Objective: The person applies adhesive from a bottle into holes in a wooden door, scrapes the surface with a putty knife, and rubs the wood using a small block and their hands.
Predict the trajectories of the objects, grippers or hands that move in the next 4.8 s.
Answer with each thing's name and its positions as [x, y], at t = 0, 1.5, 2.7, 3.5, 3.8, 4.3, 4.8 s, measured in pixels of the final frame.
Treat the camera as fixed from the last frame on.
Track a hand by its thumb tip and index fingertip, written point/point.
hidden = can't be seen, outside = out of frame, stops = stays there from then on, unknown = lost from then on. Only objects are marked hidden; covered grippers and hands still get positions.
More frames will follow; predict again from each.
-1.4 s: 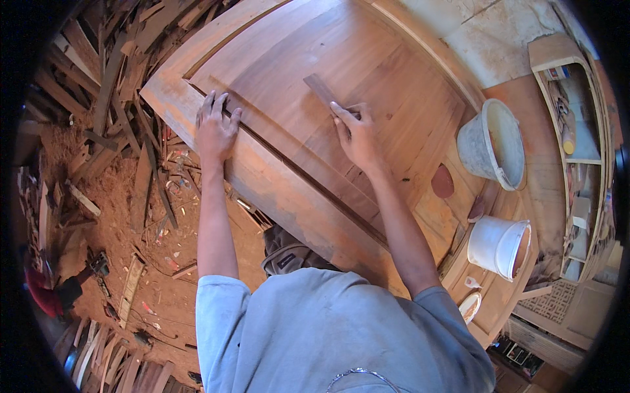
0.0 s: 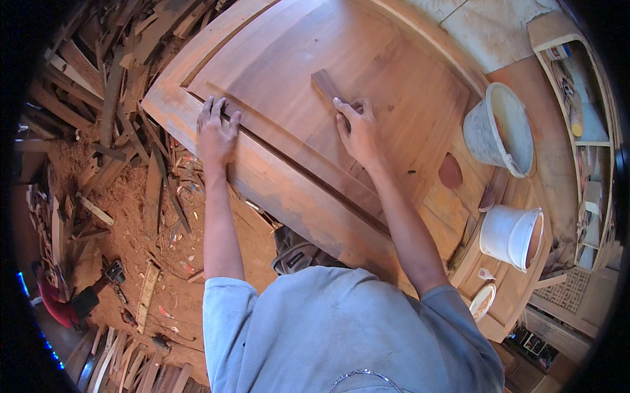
long dark wooden sanding block: [349, 118] [357, 113] [348, 108] [352, 111] [361, 105] [345, 111] [343, 111]
right hand: [340, 118]/[337, 103] [345, 111]/[345, 96] [334, 106]/[332, 90] [342, 106]/[339, 92] [347, 102]/[346, 88] [334, 109]/[332, 94] [333, 109]/[331, 94]

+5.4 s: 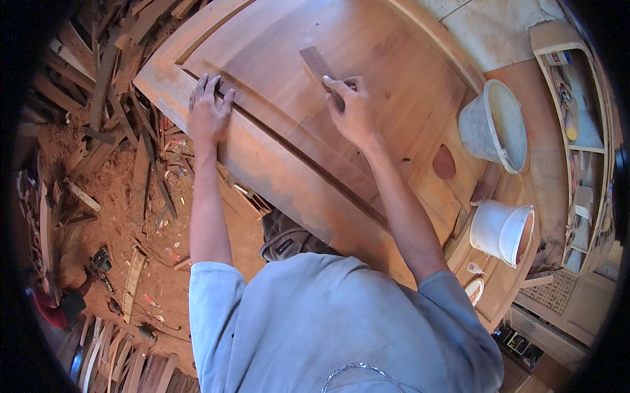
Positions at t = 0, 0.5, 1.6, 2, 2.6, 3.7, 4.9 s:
long dark wooden sanding block: [342, 98] [347, 106] [342, 90] [341, 94] [367, 97] [406, 119] [420, 111]
right hand: [329, 96]/[327, 81] [335, 101]/[334, 87] [329, 85]/[325, 70] [328, 90]/[324, 76] [358, 90]/[358, 76] [408, 100]/[415, 93] [420, 93]/[426, 86]

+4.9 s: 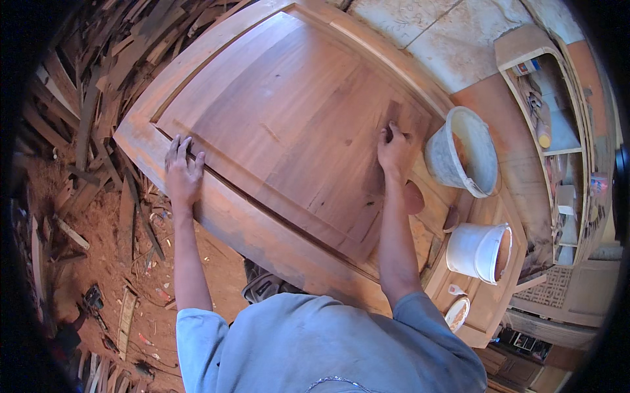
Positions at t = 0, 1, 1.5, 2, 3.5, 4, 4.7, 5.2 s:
long dark wooden sanding block: [385, 148] [382, 147] [379, 147] [405, 196] [373, 233] [367, 236] [361, 241] [378, 236]
right hand: [383, 130]/[389, 122] [380, 128]/[387, 122] [376, 129]/[384, 121] [405, 176]/[411, 166] [375, 219]/[388, 208] [366, 223]/[380, 211] [361, 228]/[374, 216] [379, 221]/[392, 211]

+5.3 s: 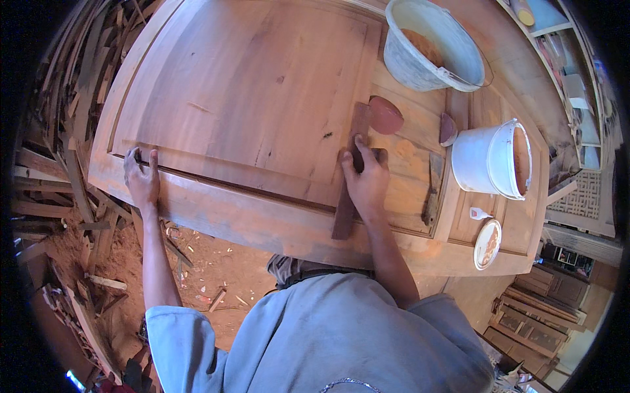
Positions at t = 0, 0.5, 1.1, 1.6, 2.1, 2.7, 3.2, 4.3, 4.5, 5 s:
long dark wooden sanding block: [352, 170] [342, 167] [339, 176] [361, 144] [344, 173] [343, 171] [347, 171] [305, 190] [277, 187] [284, 174]
putty knife with wooden handle: [433, 193] [433, 193] [433, 193] [433, 193] [433, 193] [433, 193] [433, 193] [433, 193] [433, 193] [450, 191]
left hand: [153, 151]/[134, 149] [152, 152]/[133, 148] [150, 153]/[134, 151] [151, 152]/[134, 149] [151, 153]/[133, 150] [152, 152]/[134, 149] [152, 152]/[134, 149] [311, 202]/[285, 175] [291, 201]/[262, 173] [291, 190]/[270, 154]
right hand: [345, 153]/[359, 137] [334, 155]/[349, 136] [333, 161]/[346, 140] [357, 125]/[369, 112] [338, 161]/[351, 144] [334, 162]/[349, 144] [342, 156]/[357, 138] [402, 203]/[426, 180] [419, 227]/[442, 207] [451, 203]/[458, 193]

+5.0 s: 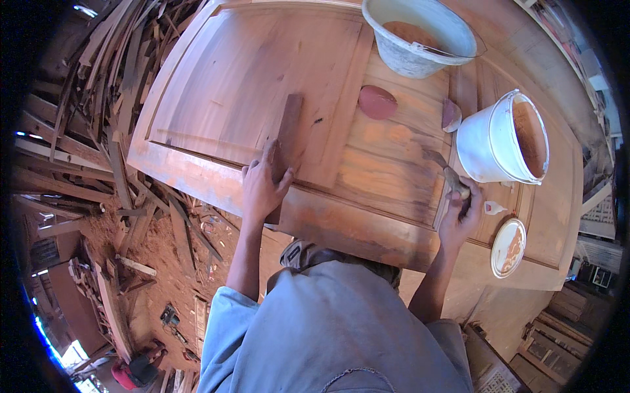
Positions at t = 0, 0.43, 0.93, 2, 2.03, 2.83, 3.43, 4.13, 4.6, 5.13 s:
long dark wooden sanding block: [282, 157] [294, 159] [290, 160] [317, 156] [319, 155] [324, 155] [328, 152] [331, 132] [303, 128] [333, 153]
putty knife with wooden handle: [449, 175] [439, 153] [367, 95] [364, 91] [364, 92] [355, 88] [358, 88] [358, 86] [363, 89] [369, 95]
left hand: [289, 172]/[271, 139] [299, 177]/[281, 145] [273, 174]/[278, 151] [318, 152]/[322, 128] [319, 153]/[323, 128] [326, 150]/[329, 125] [330, 148]/[332, 123] [331, 122]/[332, 101] [301, 128]/[304, 108] [331, 164]/[335, 137]
right hand: [451, 188]/[460, 177] [422, 144]/[431, 137] [349, 105]/[354, 95] [341, 105]/[342, 101] [340, 106]/[342, 101] [335, 104]/[341, 107] [336, 105]/[341, 104] [337, 107]/[341, 106] [342, 106]/[342, 104] [344, 112]/[347, 112]

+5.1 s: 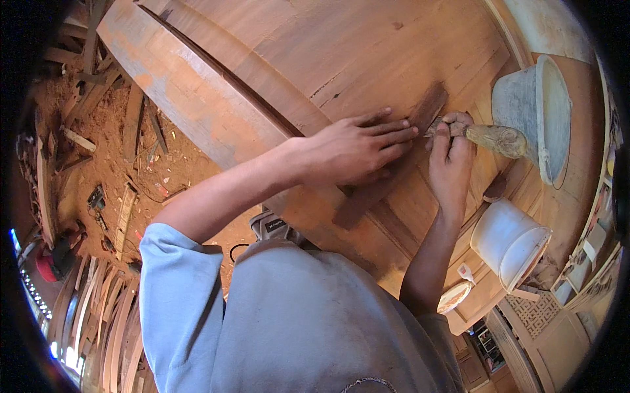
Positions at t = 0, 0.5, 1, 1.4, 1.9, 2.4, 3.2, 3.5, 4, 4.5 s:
long dark wooden sanding block: [396, 159] [387, 155] [391, 134] [398, 144] [388, 157] [387, 157] [432, 93] [424, 77] [399, 146] [426, 108]
putty knife with wooden handle: [474, 135] [471, 134] [473, 134] [475, 143] [470, 146] [469, 144] [469, 135] [470, 136] [469, 148] [470, 147]
left hand: [386, 171]/[410, 143] [378, 166]/[403, 139] [381, 140]/[409, 119] [390, 145]/[417, 128] [370, 165]/[398, 145] [366, 167]/[395, 144] [432, 86]/[429, 76] [400, 85]/[423, 71] [345, 188]/[375, 167] [391, 135]/[417, 118]

